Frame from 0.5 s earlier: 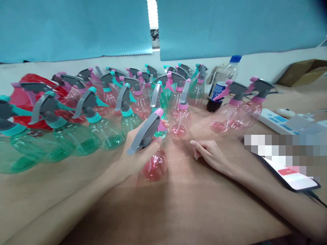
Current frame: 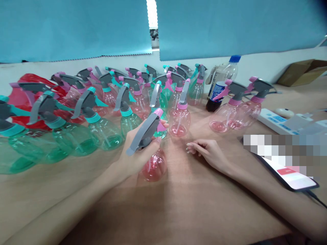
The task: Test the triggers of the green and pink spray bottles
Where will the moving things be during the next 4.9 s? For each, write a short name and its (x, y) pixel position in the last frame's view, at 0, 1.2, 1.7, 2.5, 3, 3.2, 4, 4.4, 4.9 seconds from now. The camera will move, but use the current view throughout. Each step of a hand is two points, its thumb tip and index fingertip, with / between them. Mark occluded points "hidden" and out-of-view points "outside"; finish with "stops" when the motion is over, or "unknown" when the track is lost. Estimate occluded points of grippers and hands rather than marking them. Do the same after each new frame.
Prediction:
left hand: (161, 139)/(166, 130) (159, 139)/(164, 135) (160, 139)/(166, 129) (153, 141)/(158, 137) (158, 138)/(162, 125) (158, 137)/(162, 124) (159, 137)/(159, 132) (156, 137)/(161, 127) (157, 139)/(160, 138)
right hand: (188, 144)/(189, 153) (187, 148)/(193, 152) (188, 144)/(185, 147) (188, 144)/(188, 150) (189, 144)/(182, 143) (186, 148)/(186, 151) (180, 160)/(174, 151) stops

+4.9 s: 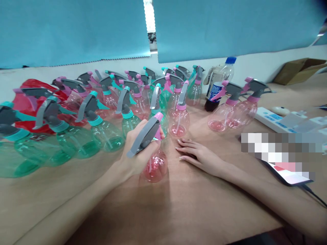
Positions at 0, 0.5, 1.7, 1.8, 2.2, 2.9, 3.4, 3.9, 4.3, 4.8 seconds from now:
pink spray bottle with grey head: (154, 156) (155, 156) (204, 117) (203, 114) (200, 108) stops
pink spray bottle with grey head: (226, 110) (226, 110) (226, 110) (226, 110) (226, 105) (229, 110) (225, 134) (176, 147) (168, 151) (168, 151)
left hand: (158, 140)/(161, 139) (160, 141)/(166, 131) (219, 101)/(219, 96) (219, 97)/(218, 94) (218, 90)/(212, 88) (225, 120)/(204, 96) (246, 126)/(237, 97) (182, 134)/(190, 120) (174, 139)/(174, 137) (177, 142)/(182, 129)
right hand: (181, 159)/(174, 151) (184, 153)/(187, 156) (252, 116)/(244, 115) (253, 109)/(248, 106) (221, 102)/(222, 99) (223, 107)/(225, 107) (226, 150)/(228, 136) (196, 146)/(192, 147) (181, 156)/(176, 148) (182, 155)/(175, 148)

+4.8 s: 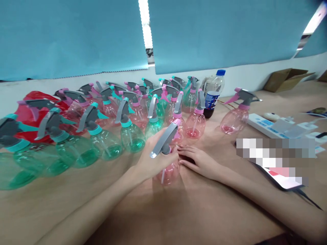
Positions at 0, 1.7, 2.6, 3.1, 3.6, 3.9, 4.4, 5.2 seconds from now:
right hand: (180, 162)/(174, 155) (181, 162)/(174, 153) (181, 163)/(174, 153) (181, 163)/(174, 153) (181, 163)/(174, 153) (181, 163)/(174, 153) (181, 163)/(174, 153) (186, 156)/(186, 160)

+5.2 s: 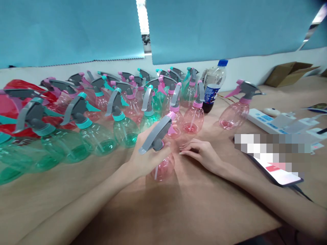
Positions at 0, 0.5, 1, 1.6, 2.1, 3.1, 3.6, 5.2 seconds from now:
left hand: (168, 145)/(176, 131) (166, 145)/(169, 138) unknown
right hand: (182, 152)/(182, 156) (185, 147)/(180, 149) (182, 151)/(189, 156) (181, 151)/(188, 156) (181, 154)/(187, 158) (181, 154)/(187, 158) (182, 150)/(185, 154) (182, 149)/(186, 153)

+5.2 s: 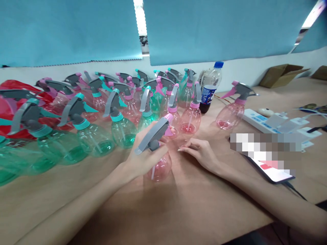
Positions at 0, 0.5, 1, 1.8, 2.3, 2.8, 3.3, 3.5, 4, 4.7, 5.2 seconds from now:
pink spray bottle with grey head: hidden (158, 155) (158, 155) (173, 152) (203, 139) (227, 118) (215, 110) (213, 109) (213, 105) stops
pink spray bottle with grey head: (234, 109) (234, 109) (234, 109) (234, 109) (234, 109) (234, 109) (234, 109) (234, 109) (234, 109) (233, 106) (243, 131)
right hand: (180, 149)/(184, 153) (178, 153)/(186, 156) (180, 148)/(186, 151) (181, 148)/(187, 150) (217, 139)/(206, 138) (219, 133)/(222, 121) (214, 120)/(216, 107) (213, 118)/(214, 105) (227, 113)/(224, 109) (232, 108)/(231, 102) (238, 144)/(248, 126)

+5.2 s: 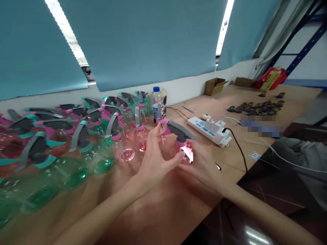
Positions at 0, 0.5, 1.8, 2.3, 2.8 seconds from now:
pink spray bottle with grey head: (179, 148) (154, 169) (86, 213) (85, 212) (90, 208)
left hand: (181, 152)/(163, 126) (155, 162)/(152, 148) (71, 208)/(72, 207) (71, 211)/(82, 192) (83, 205)/(90, 178)
right hand: (176, 161)/(180, 144) (146, 193)/(155, 165) (122, 197)/(119, 192) (122, 197)/(118, 192) (123, 197)/(116, 190)

